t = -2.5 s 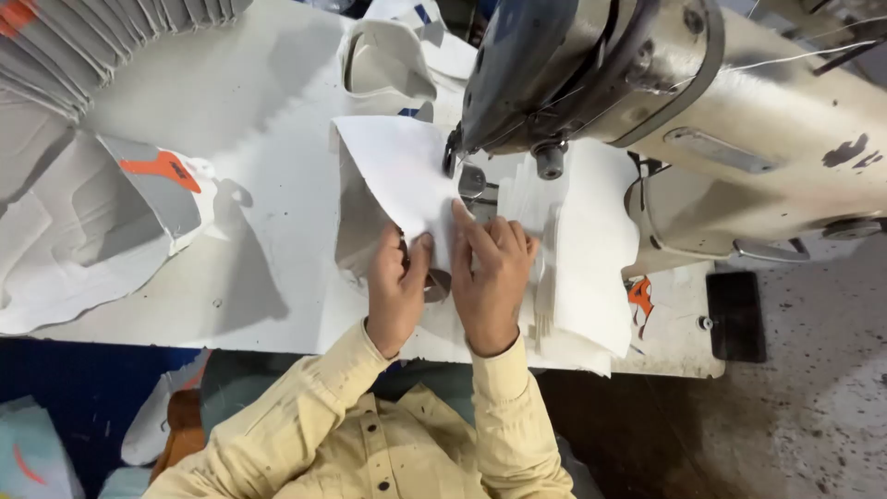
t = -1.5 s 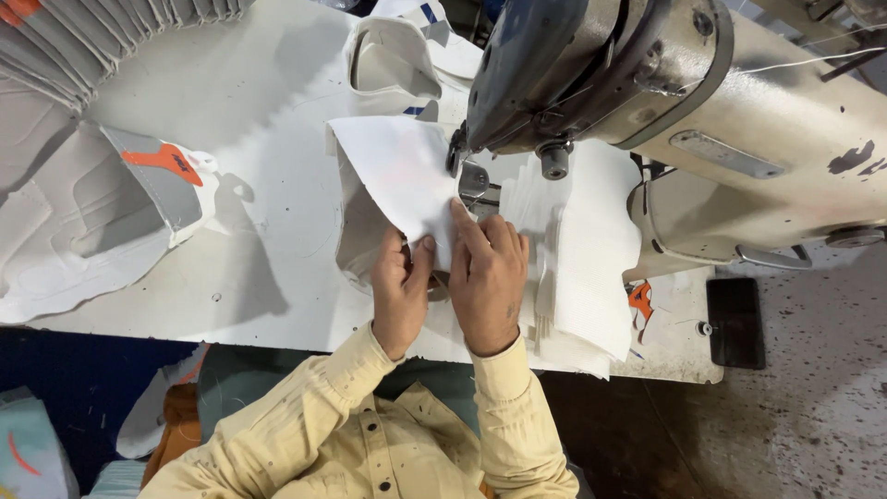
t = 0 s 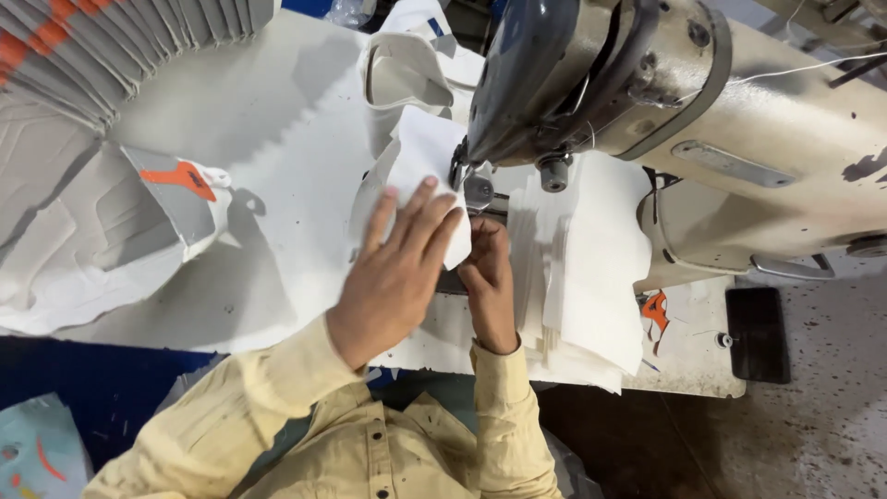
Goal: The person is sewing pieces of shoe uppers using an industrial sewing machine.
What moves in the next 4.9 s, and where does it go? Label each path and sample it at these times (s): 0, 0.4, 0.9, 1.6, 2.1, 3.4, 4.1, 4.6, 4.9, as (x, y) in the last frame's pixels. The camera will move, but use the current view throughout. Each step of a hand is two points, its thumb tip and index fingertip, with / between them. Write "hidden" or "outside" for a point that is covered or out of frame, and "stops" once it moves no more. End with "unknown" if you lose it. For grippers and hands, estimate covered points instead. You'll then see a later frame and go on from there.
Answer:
white and grey shoe upper with lining: (413, 187) (414, 186) (416, 182) (411, 160) (408, 161) (414, 176) (420, 114) stops
white and grey shoe upper with blue stripes: hidden hidden hidden hidden hidden hidden hidden (225, 245) (339, 232)
left hand: (433, 254)/(453, 206) (451, 245)/(455, 231) (437, 221)/(440, 204) (427, 206)/(428, 197) (439, 204)/(436, 193) (433, 224)/(396, 168) (405, 197)/(402, 194) (175, 342)/(159, 334) (502, 370)/(504, 338)
right hand: (464, 269)/(468, 225) (457, 251)/(457, 231) (440, 234)/(441, 227) (422, 215)/(412, 217) (430, 223)/(421, 209) unknown

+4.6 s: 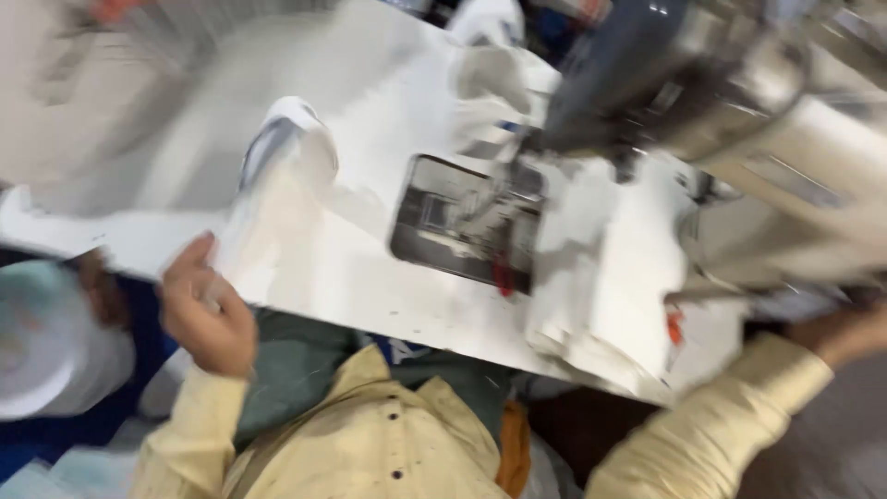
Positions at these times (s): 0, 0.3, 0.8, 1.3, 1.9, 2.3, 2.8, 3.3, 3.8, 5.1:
white and grey shoe upper with blue stripes: (281, 194) (388, 202) (388, 202) (388, 202) (388, 202) (360, 203) (385, 199) (391, 203) (434, 147) (489, 103)
white fabric lining piece: hidden hidden (665, 264) (661, 236) (400, 328) (389, 328) (378, 308) (387, 310) (433, 251) (423, 222)
left hand: (227, 272)/(216, 260) (531, 354)/(537, 323) (642, 322)/(637, 320) (652, 276)/(656, 276) (391, 339)/(389, 326) (379, 311)/(380, 303) (371, 280)/(366, 269) (378, 287)/(374, 275) (423, 235)/(430, 183) (463, 171)/(469, 168)

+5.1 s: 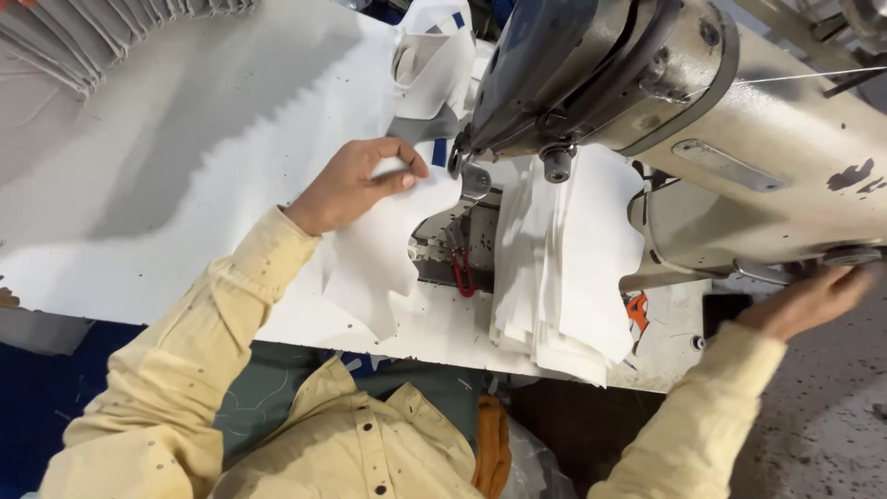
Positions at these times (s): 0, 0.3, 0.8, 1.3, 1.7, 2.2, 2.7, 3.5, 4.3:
white and grey shoe upper with blue stripes: (432, 111) (429, 110) (428, 108) (430, 104) (381, 151) (393, 158) (375, 196) (438, 246) (399, 216)
white fabric lining piece: (381, 243) (374, 239) (381, 233) (386, 229) (422, 242) (443, 225) (429, 195) (422, 185) (427, 151)
left hand: (415, 185)/(422, 181) (411, 177)/(419, 175) (414, 175)/(418, 171) (422, 163)/(418, 159) (428, 212)/(419, 182) (433, 177)/(431, 149) (444, 299)/(450, 240) (430, 249)/(445, 216) (411, 186)/(428, 176)
right hand: (861, 273)/(868, 253) (698, 293)/(774, 274) (614, 351)/(616, 324) (407, 256)/(413, 229) (469, 261)/(458, 252) (491, 224)/(491, 227) (460, 285)/(466, 251) (473, 237)/(442, 242) (438, 201)/(401, 202)

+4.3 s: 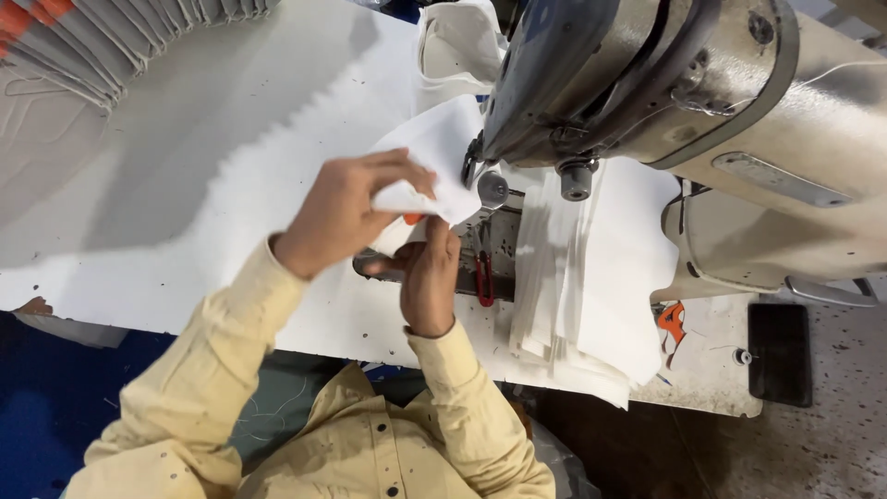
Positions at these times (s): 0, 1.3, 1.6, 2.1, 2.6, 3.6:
white and grey shoe upper with blue stripes: (402, 233) (434, 238) (428, 229) (397, 245) (398, 230) (432, 232)
white fabric lining piece: (432, 164) (418, 177) (422, 167) (427, 200) (437, 175) (452, 172)
left hand: (413, 203)/(431, 194) (414, 241)/(438, 217) (426, 231)/(443, 211) (458, 285)/(466, 260) (467, 247)/(473, 216) (436, 214)/(452, 195)
right hand: (444, 216)/(406, 216) (422, 249)/(425, 235) (427, 239)/(433, 216) (482, 269)/(480, 257) (486, 237)/(484, 230) (430, 254)/(437, 225)

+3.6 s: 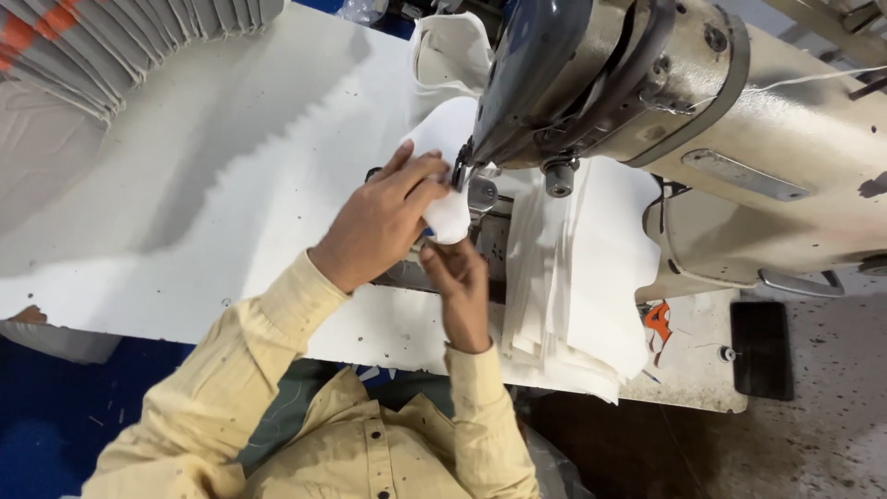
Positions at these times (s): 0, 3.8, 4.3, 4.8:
white and grey shoe upper with blue stripes: (427, 229) (422, 125) stops
white fabric lining piece: hidden hidden (608, 208) (352, 367)
right hand: (424, 247)/(430, 219) (840, 242)/outside (608, 232)/(609, 202) (386, 223)/(352, 185)

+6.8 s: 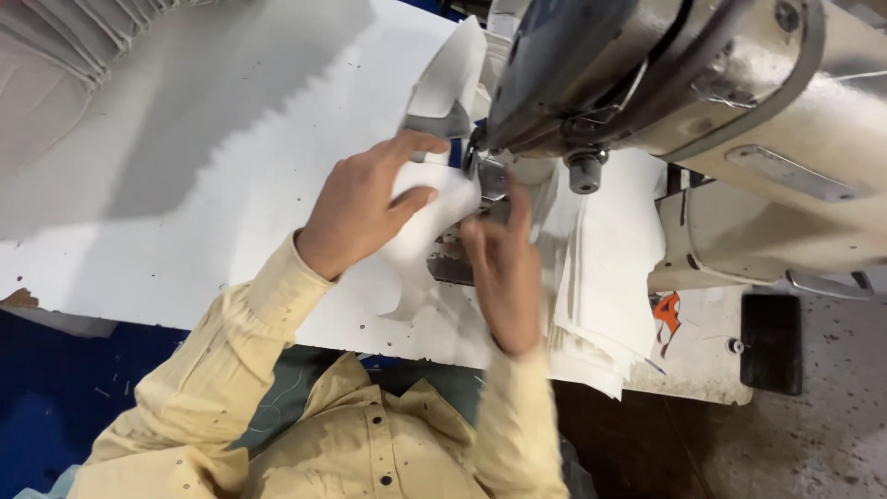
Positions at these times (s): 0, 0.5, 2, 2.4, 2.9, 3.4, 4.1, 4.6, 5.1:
white and grey shoe upper with blue stripes: (443, 97) (434, 102) (376, 168) (441, 119) (454, 248) (451, 260) (431, 255) (395, 189) (433, 263)
white fabric lining piece: (423, 229) (391, 244) (441, 237) (443, 223) (426, 184) (427, 185) (434, 166) (430, 125) (423, 164)
left hand: (433, 192)/(437, 142) (422, 193)/(428, 178) (430, 194)/(420, 168) (428, 160)/(414, 117) (404, 253)/(425, 225) (431, 256)/(449, 222) (438, 241)/(451, 217) (408, 158)/(431, 135) (415, 235)/(444, 208)
right hand: (474, 234)/(504, 183) outside (490, 247)/(503, 246) (475, 241)/(495, 232) (490, 249)/(462, 260) (494, 239)/(460, 240) (456, 222)/(424, 228) (444, 168)/(402, 160) (434, 258)/(438, 226)

